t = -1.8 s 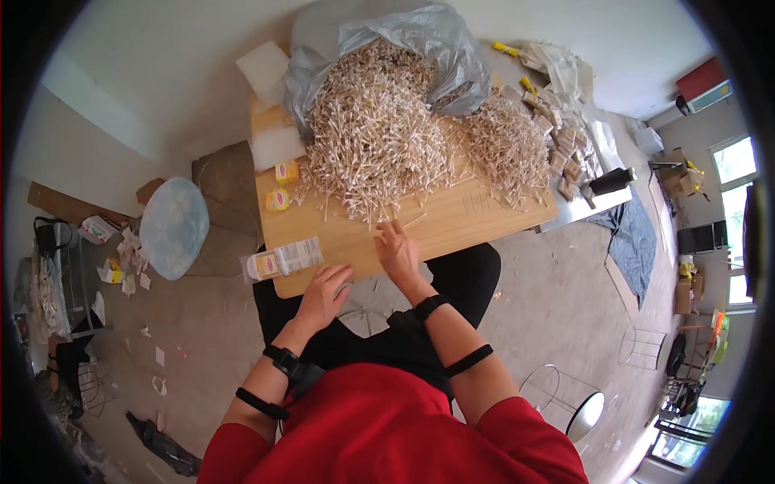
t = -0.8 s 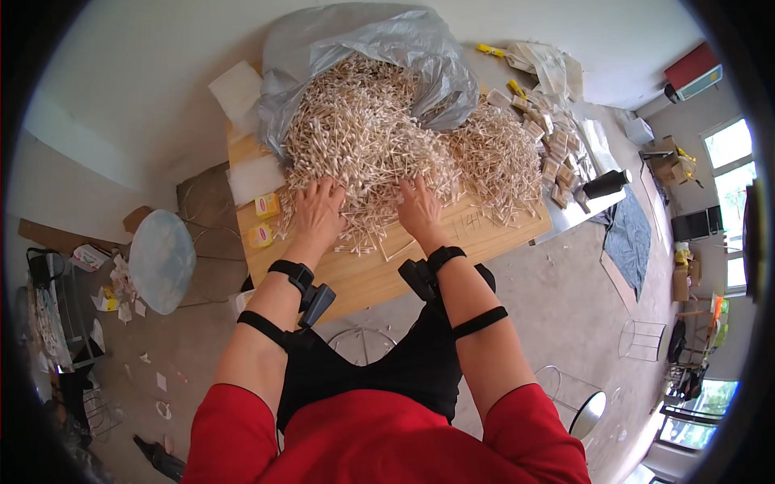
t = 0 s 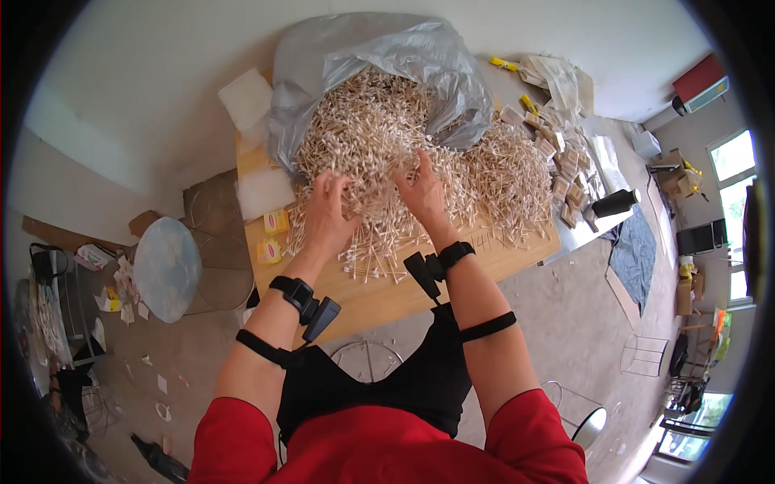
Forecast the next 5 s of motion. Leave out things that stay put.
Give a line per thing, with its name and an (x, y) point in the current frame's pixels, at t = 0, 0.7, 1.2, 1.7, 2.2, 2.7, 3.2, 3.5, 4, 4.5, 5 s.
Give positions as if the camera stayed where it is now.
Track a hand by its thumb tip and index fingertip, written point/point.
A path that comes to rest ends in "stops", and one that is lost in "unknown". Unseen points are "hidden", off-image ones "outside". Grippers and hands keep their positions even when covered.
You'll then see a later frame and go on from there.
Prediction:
left hand: (361, 220)/(348, 182) (363, 176)/(345, 126) (364, 154)/(324, 126) (376, 169)/(353, 113) (342, 155)/(348, 132) (347, 205)/(358, 186) (353, 251)/(359, 216) (361, 253)/(359, 219) (310, 285)/(313, 268) (326, 347)/(317, 324) (322, 339)/(319, 323)
right hand: (393, 176)/(419, 148) (415, 142)/(430, 123) (385, 133)/(415, 117) (376, 149)/(392, 113) (419, 157)/(425, 125) (408, 170)/(394, 147) (399, 222)/(391, 204) (398, 222)/(390, 194) (395, 273)/(391, 266) (347, 316)/(346, 310) (354, 279)/(354, 274)

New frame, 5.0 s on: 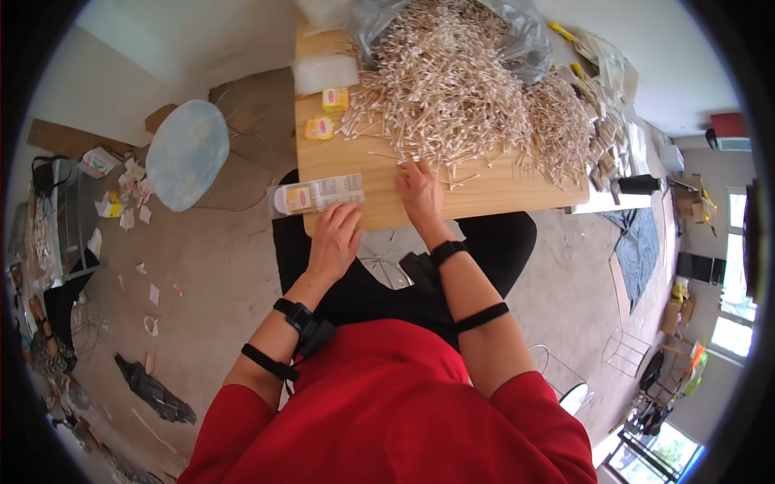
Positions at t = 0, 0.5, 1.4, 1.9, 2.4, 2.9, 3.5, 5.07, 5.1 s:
left hand: (358, 231)/(359, 213) (413, 184)/(408, 176) (379, 217)/(377, 212) (417, 198)/(427, 180) (365, 183)/(363, 158) (369, 186)/(369, 175) (375, 193)/(376, 182) (388, 215)/(391, 199) (389, 214)/(391, 196)
right hand: (403, 176)/(403, 170) (456, 189)/(460, 172) (416, 184)/(420, 186) (455, 185)/(458, 167) (438, 172)/(440, 161) (391, 171)/(391, 167) (400, 188)/(402, 181) (417, 183)/(419, 182) (414, 186)/(415, 185)

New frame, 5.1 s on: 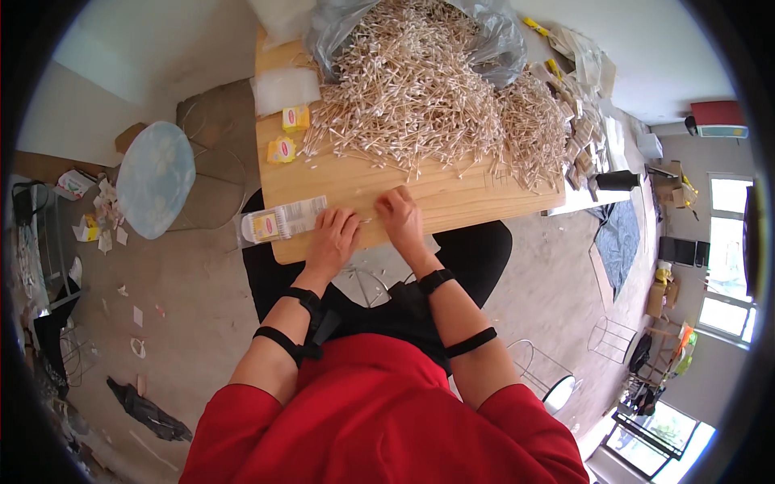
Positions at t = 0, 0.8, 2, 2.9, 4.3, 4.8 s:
right hand: (380, 202)/(382, 201) (365, 181)/(370, 183) (355, 186)/(355, 184) (386, 166)/(391, 171) (345, 174)/(349, 171) (362, 187)/(365, 186)

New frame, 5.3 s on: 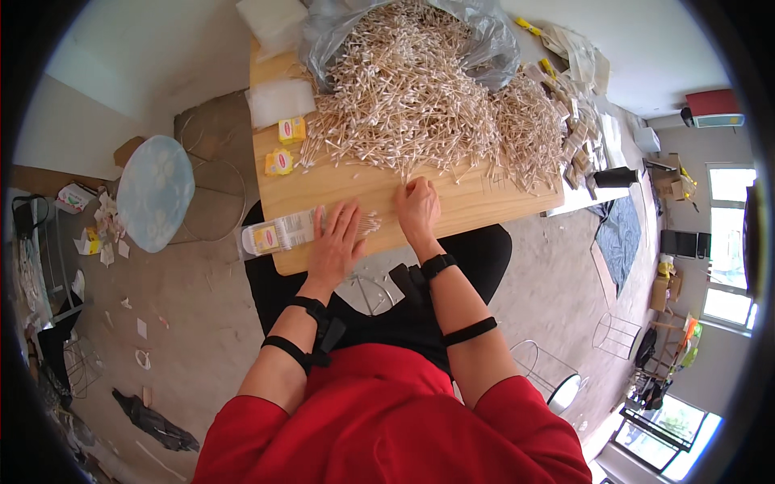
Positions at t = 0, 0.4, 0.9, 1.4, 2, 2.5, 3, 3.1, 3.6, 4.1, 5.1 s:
right hand: (403, 187)/(410, 190) (426, 206)/(430, 207) (384, 203)/(386, 197) (382, 199)/(384, 196) (403, 211)/(408, 206) (515, 163)/(509, 165) (412, 206)/(415, 203) (406, 197)/(410, 195) (381, 198)/(385, 199) (393, 206)/(398, 205) (395, 211)/(396, 209)

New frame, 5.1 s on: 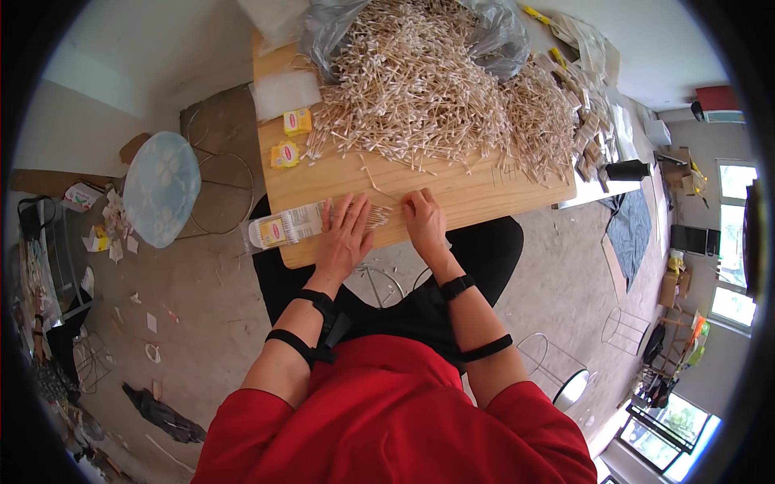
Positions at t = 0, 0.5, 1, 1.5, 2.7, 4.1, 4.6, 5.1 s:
small aligned bunch of cotton swabs: (375, 217) (376, 217) (366, 217) (369, 216) (369, 211) (331, 215) stops
left hand: (369, 233)/(367, 202) (370, 234)/(369, 202) (363, 236)/(353, 183) (362, 237)/(361, 193) (355, 196)/(346, 171) (324, 276)/(311, 241) (347, 252)/(329, 200) (340, 258)/(322, 201)
right hand: (406, 203)/(406, 200) (385, 171)/(380, 164) (400, 218)/(399, 206) (389, 208)/(389, 203) (389, 202)/(388, 185) (339, 232)/(335, 193) (339, 221)/(335, 191) (341, 221)/(335, 191)

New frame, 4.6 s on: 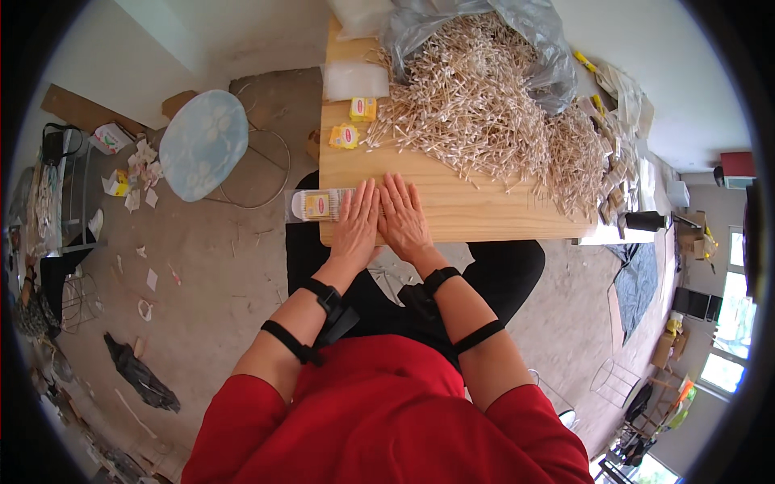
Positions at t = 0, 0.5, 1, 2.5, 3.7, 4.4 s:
small aligned bunch of cotton swabs: (378, 206) (376, 204) (364, 200) (342, 204) (356, 204) (357, 205)
left hand: (380, 245)/(376, 189) (371, 249)/(369, 189) (340, 238)/(318, 188) (343, 244)/(322, 190) (293, 197)/(305, 203) (294, 196)/(307, 206)
right hand: (379, 213)/(382, 183) (380, 213)/(382, 184) (379, 212)/(382, 183) (353, 218)/(354, 186) (367, 208)/(375, 180) (377, 191)/(373, 173)

